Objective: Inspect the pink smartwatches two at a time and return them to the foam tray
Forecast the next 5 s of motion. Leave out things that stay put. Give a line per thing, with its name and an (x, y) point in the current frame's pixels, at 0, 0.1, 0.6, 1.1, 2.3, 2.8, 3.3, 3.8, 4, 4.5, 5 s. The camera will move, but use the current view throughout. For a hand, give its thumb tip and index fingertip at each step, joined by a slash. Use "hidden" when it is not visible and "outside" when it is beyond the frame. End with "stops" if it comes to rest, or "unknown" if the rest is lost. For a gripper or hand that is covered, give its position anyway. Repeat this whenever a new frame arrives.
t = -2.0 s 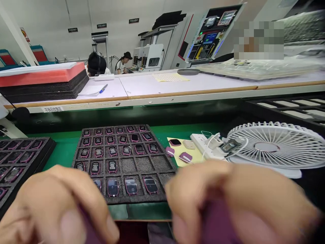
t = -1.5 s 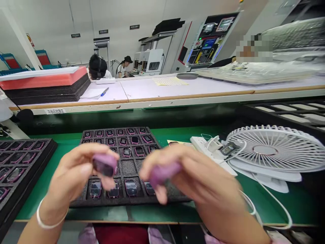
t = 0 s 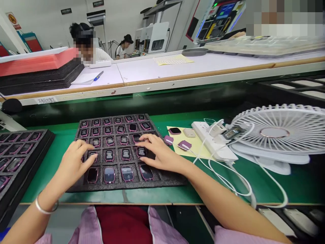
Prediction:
pink smartwatch: (92, 175) (92, 176) (93, 174) (92, 119) (99, 121) stops
pink smartwatch: (109, 175) (109, 175) (112, 175) (107, 123) (113, 121) stops
left hand: (98, 156)/(96, 152) (91, 167)/(87, 167) (95, 174)/(93, 174) (103, 121)/(100, 114) (108, 123)/(104, 113) stops
right hand: (140, 158)/(133, 148) (132, 165)/(127, 159) (109, 177)/(110, 173) (108, 123)/(104, 114) (117, 122)/(110, 114) stops

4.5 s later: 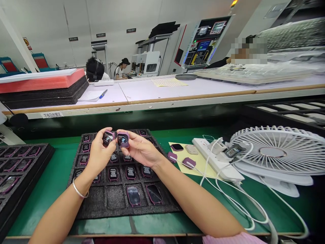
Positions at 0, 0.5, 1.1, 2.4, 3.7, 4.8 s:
pink smartwatch: (108, 138) (108, 138) (109, 136) (114, 137) stops
right hand: (127, 140)/(118, 132) (127, 140)/(118, 132) (124, 135)/(119, 130) (125, 139)/(123, 130) (127, 134)/(123, 131) (125, 139)/(122, 131)

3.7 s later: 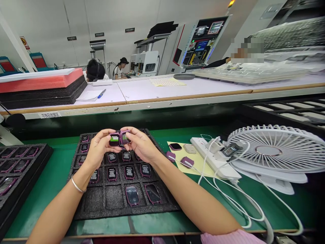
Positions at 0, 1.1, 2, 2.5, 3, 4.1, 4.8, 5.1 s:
pink smartwatch: (114, 140) (114, 138) (140, 227) (93, 144) (108, 135) (111, 133) stops
pink smartwatch: (125, 138) (125, 137) (124, 155) (153, 184) (126, 135) stops
right hand: (125, 133)/(121, 131) (123, 139)/(121, 131) (128, 173)/(115, 146) (170, 211)/(132, 166) (127, 129)/(124, 128) (127, 142)/(122, 127) stops

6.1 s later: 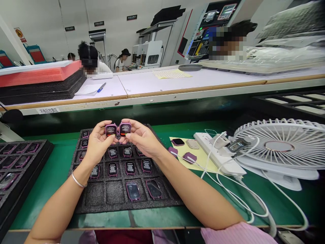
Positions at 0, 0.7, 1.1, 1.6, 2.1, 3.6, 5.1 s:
pink smartwatch: (111, 130) (115, 133) (115, 133) (106, 109) (94, 55) (101, 125) (107, 133)
pink smartwatch: (125, 129) (129, 130) (128, 130) (120, 107) (121, 52) (117, 123) (127, 133)
left hand: (117, 136)/(111, 123) (116, 134)/(115, 123) (113, 137)/(115, 124) (109, 116)/(105, 96) (109, 71)/(94, 37) (106, 129)/(103, 114) (109, 127)/(107, 125)
right hand: (125, 136)/(122, 122) (125, 133)/(125, 123) (125, 136)/(124, 123) (121, 104)/(116, 99) (121, 68)/(114, 37) (115, 127)/(112, 116) (127, 132)/(122, 125)

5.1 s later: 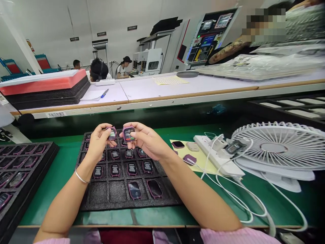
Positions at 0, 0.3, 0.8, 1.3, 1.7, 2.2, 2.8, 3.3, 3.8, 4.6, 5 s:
pink smartwatch: (111, 134) (112, 131) (114, 131) (108, 130) (91, 89) (59, 99) (92, 184) (80, 191) (80, 193) (80, 193) hidden
pink smartwatch: (129, 134) (130, 133) (129, 133) (127, 132) (118, 93) (123, 89) (130, 170) (140, 170) (164, 165) hidden hidden
pink smartwatch: (134, 190) (134, 190) (134, 190) (134, 190) (134, 190) (134, 190) (134, 190) (134, 190) (134, 190) (123, 165) (103, 142)
pink smartwatch: (154, 188) (154, 188) (154, 188) (154, 188) (154, 188) (154, 188) (154, 188) (154, 188) (154, 188) (145, 167) (116, 141)
left hand: (113, 129)/(111, 127) (116, 134)/(112, 125) (116, 134)/(113, 125) (108, 132)/(109, 121) (95, 99)/(93, 78) (73, 112)/(73, 76) (98, 178)/(97, 170) (82, 196)/(84, 177) (97, 193)/(98, 176) (128, 166)/(126, 157) (111, 143)/(106, 134)
right hand: (129, 133)/(124, 127) (130, 132)/(126, 126) (129, 132)/(125, 127) (128, 132)/(124, 124) (122, 83)/(115, 84) (129, 73)/(119, 75) (125, 167)/(124, 162) (140, 181)/(134, 162) (163, 171)/(158, 155) (140, 171)/(139, 167) (119, 143)/(115, 135)

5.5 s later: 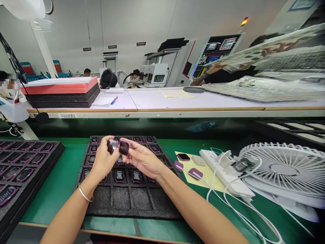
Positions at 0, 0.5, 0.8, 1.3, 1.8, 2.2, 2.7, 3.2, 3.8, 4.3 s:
pink smartwatch: (112, 145) (113, 147) (114, 148) (114, 147) (115, 148) (115, 148) (115, 148) (115, 148) (114, 146) (121, 146)
pink smartwatch: (124, 147) (127, 150) (127, 150) (129, 148) (129, 149) (129, 149) (129, 149) (129, 149) (128, 145) (133, 144)
right hand: (128, 150)/(121, 140) (133, 152)/(125, 141) (132, 152)/(126, 142) (134, 151)/(127, 141) (134, 151)/(127, 142) (134, 151)/(127, 142) (134, 151)/(127, 142) (135, 152)/(127, 143) (132, 144)/(126, 138) (134, 144)/(130, 137)

